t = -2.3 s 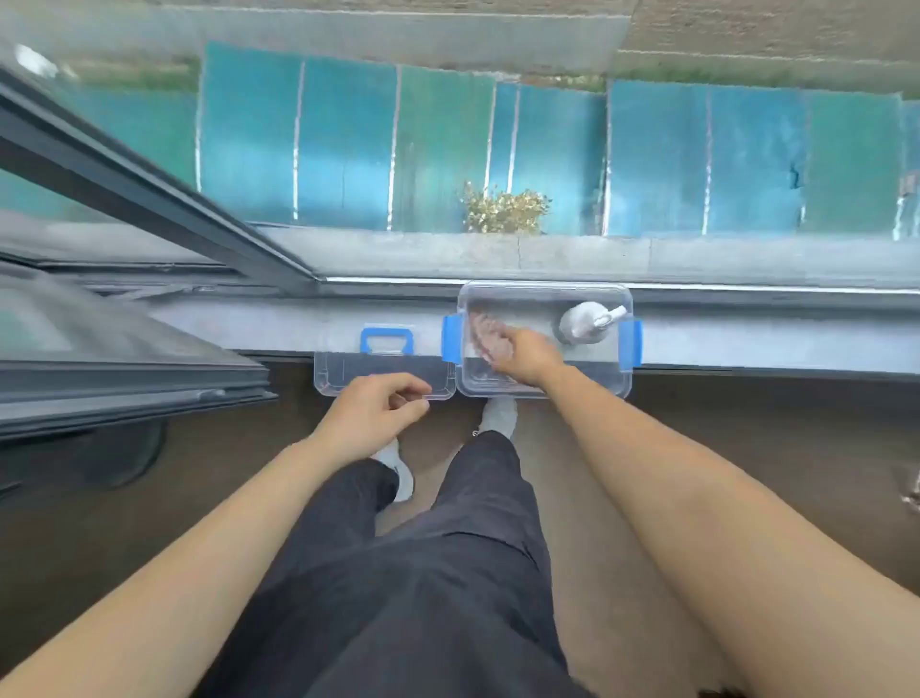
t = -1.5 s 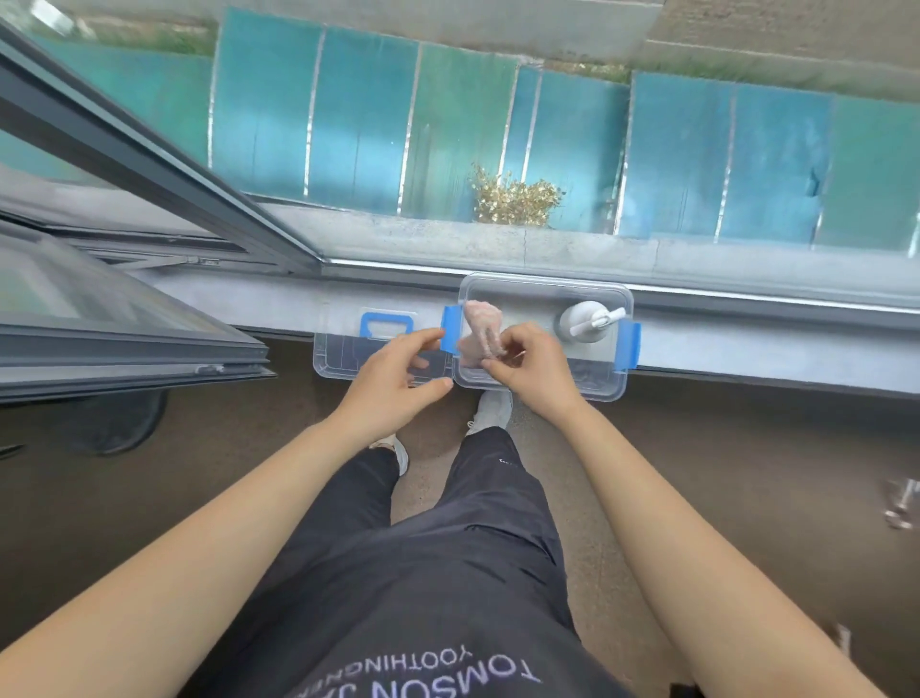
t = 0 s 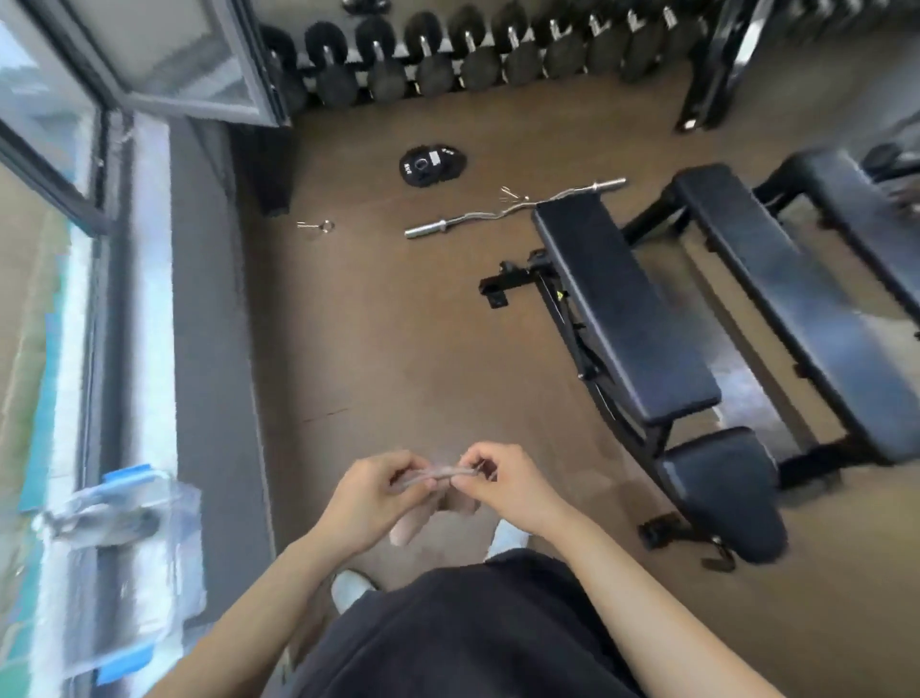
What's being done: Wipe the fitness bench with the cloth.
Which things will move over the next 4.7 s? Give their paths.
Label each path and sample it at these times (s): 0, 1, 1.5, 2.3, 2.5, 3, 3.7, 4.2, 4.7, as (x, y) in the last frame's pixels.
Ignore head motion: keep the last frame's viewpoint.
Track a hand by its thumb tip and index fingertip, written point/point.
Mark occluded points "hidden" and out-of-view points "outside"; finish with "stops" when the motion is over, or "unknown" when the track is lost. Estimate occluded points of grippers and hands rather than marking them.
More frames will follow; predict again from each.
pink striped cloth: (436, 496) (811, 500) (829, 518) (760, 513) (750, 509) (752, 483) (723, 469) (712, 465) (707, 466)
left hand: (433, 482)/(433, 483) (791, 460)/(792, 459) (795, 485)/(795, 490) (697, 471)/(686, 446) (701, 471)/(687, 448) (682, 475)/(686, 449) (674, 460)/(684, 448) (694, 466)/(697, 459) (711, 463)/(708, 436)
right hand: (453, 479)/(460, 482) (839, 544)/(839, 547) (815, 551)/(815, 550) (737, 500)/(757, 491) (718, 499)/(737, 490) (730, 469)/(745, 461) (690, 463)/(704, 450) (722, 487)/(739, 473) (724, 518)/(753, 507)

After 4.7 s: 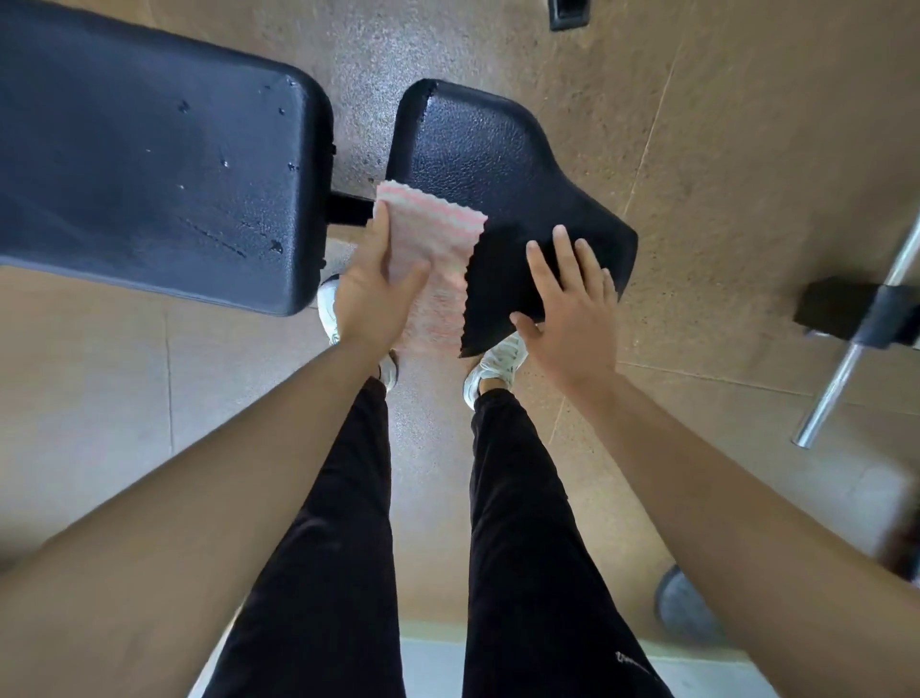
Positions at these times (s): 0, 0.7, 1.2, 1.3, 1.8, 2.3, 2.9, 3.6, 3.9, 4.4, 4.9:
pink striped cloth: (428, 268) (430, 119) (516, 100) (507, 93) (585, 171) (561, 170) (620, 303) (460, 352) (382, 342) (281, 149) (197, 184)
left hand: (426, 261)/(379, 201) (430, 55)/(417, 76) (507, 118)/(506, 91) (519, 120)/(517, 100) (582, 235)/(594, 198) (516, 294)/(521, 220) (520, 298)/(527, 221) (375, 336)/(370, 288) (289, 309)/(284, 274) (187, 294)/(133, 242) (159, 226)/(152, 192)
right hand: (520, 315)/(540, 245) (521, 319)/(541, 246) (546, 327)/(563, 261) (549, 333)/(567, 266) (622, 238)/(633, 201) (568, 217)/(560, 154) (608, 306)/(614, 297) (470, 347)/(454, 354) (374, 353)/(385, 356) (297, 193)/(306, 208) (250, 190)/(241, 154)

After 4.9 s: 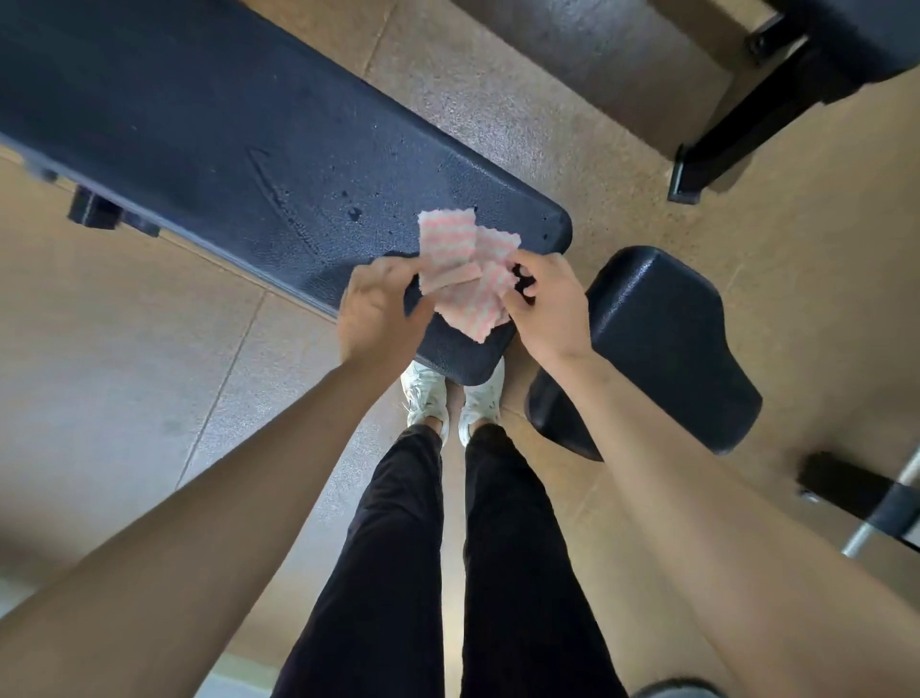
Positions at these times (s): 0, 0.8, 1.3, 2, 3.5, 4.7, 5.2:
pink striped cloth: (467, 271) (465, 295) (468, 263) (470, 227) (368, 253) (267, 131) (194, 94)
left hand: (431, 296)/(426, 265) (348, 337)/(353, 325) (373, 310)/(360, 265) (366, 323)/(357, 272) (278, 299)/(255, 242) (173, 214)/(103, 151) (151, 216)/(101, 148)
right hand: (504, 287)/(505, 257) (536, 267)/(546, 246) (443, 302)/(447, 244) (468, 262)/(467, 205) (339, 332)/(315, 275) (239, 194)/(231, 131) (165, 173)/(153, 105)

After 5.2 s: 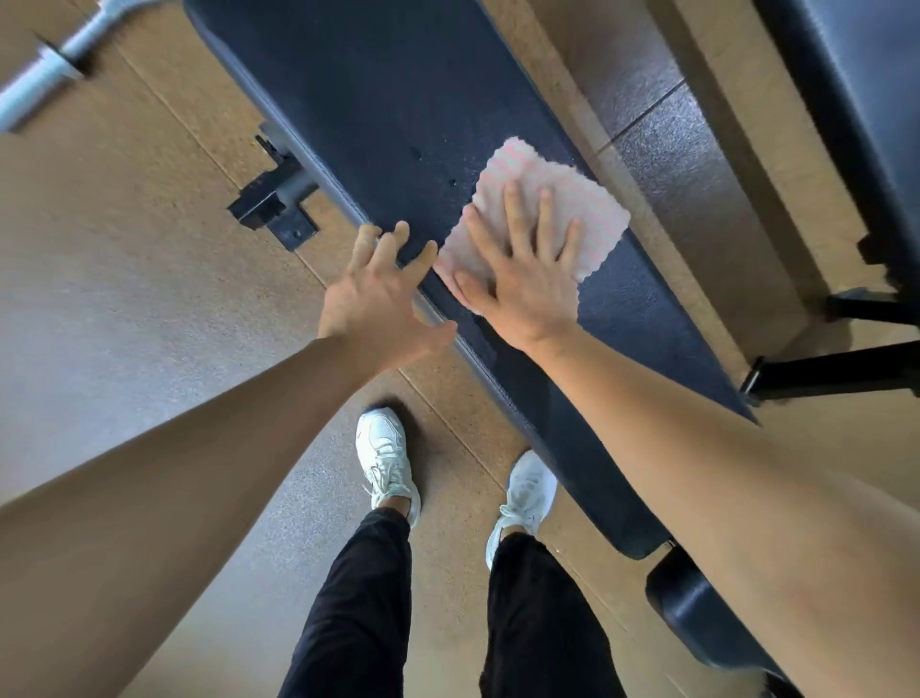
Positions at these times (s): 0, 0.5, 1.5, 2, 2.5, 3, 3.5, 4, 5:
pink striped cloth: (532, 227) (493, 194) (445, 54) (367, 90) outside outside outside outside outside
left hand: (456, 317)/(431, 237) (372, 239)/(349, 160) (327, 192)/(321, 123) (249, 57)/(229, 14) (204, 27)/outside (151, 9)/outside outside outside outside
right hand: (464, 273)/(479, 213) (454, 231)/(452, 170) (403, 85)/(407, 22) (297, 147)/(292, 80) outside (193, 61)/outside outside (413, 91)/(454, 13) (413, 97)/(466, 34)

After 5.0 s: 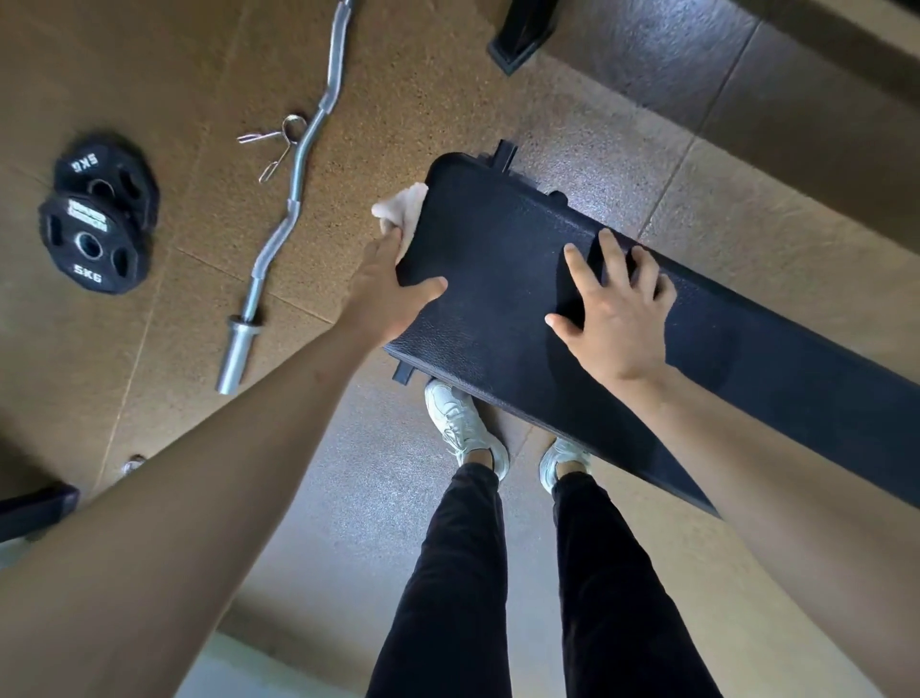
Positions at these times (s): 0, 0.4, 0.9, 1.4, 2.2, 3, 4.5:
pink striped cloth: (402, 213) (441, 144) (546, 176) (664, 234) (818, 313) outside outside
left hand: (443, 276)/(397, 225) (480, 239)/(430, 156) (554, 259)/(544, 185) (648, 313)/(650, 242) (766, 392)/(796, 317) outside (893, 563)/outside
right hand: (553, 322)/(577, 251) (571, 356)/(617, 281) (590, 366)/(620, 306) (728, 407)/(806, 366) (820, 461)/(845, 428) (854, 551)/outside outside

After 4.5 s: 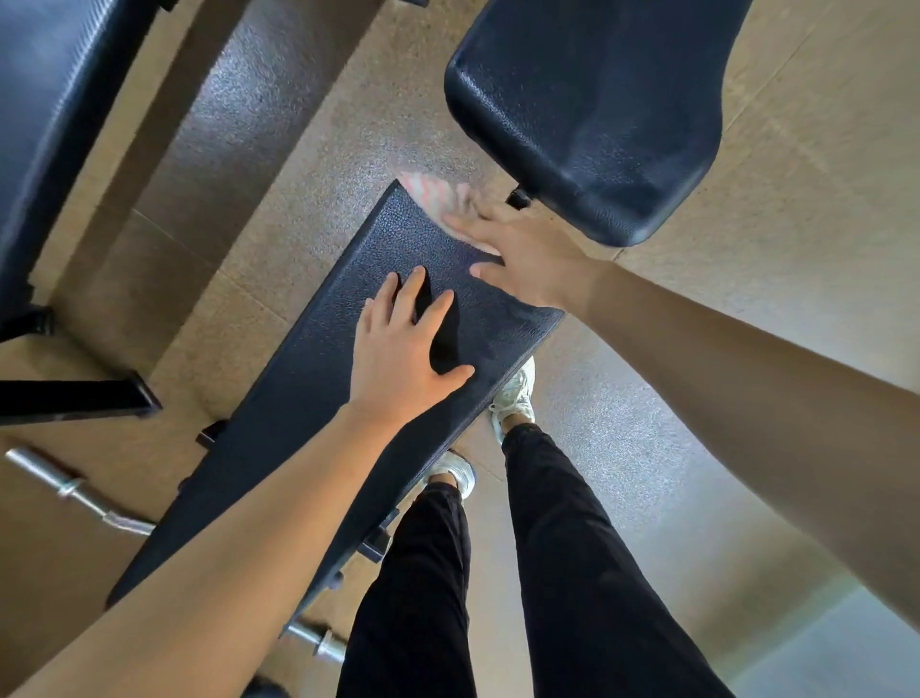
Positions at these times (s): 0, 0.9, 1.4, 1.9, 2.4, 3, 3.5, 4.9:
pink striped cloth: (448, 206) (534, 377) (478, 433) (421, 494) (376, 548) (317, 612) (271, 679) (232, 697)
left hand: (467, 366)/(443, 294) (461, 416)/(441, 349) (381, 513)/(356, 460) (388, 525)/(360, 471) (303, 632)/(248, 601) (303, 666)/(258, 639) outside/(248, 683) outside/(225, 689)
right hand: (473, 267)/(444, 210) (560, 348)/(532, 351) (500, 415)/(483, 414) (446, 460)/(422, 472) (387, 526)/(373, 529) (318, 582)/(319, 587) (263, 657)/(270, 665) (257, 632)/(209, 631)

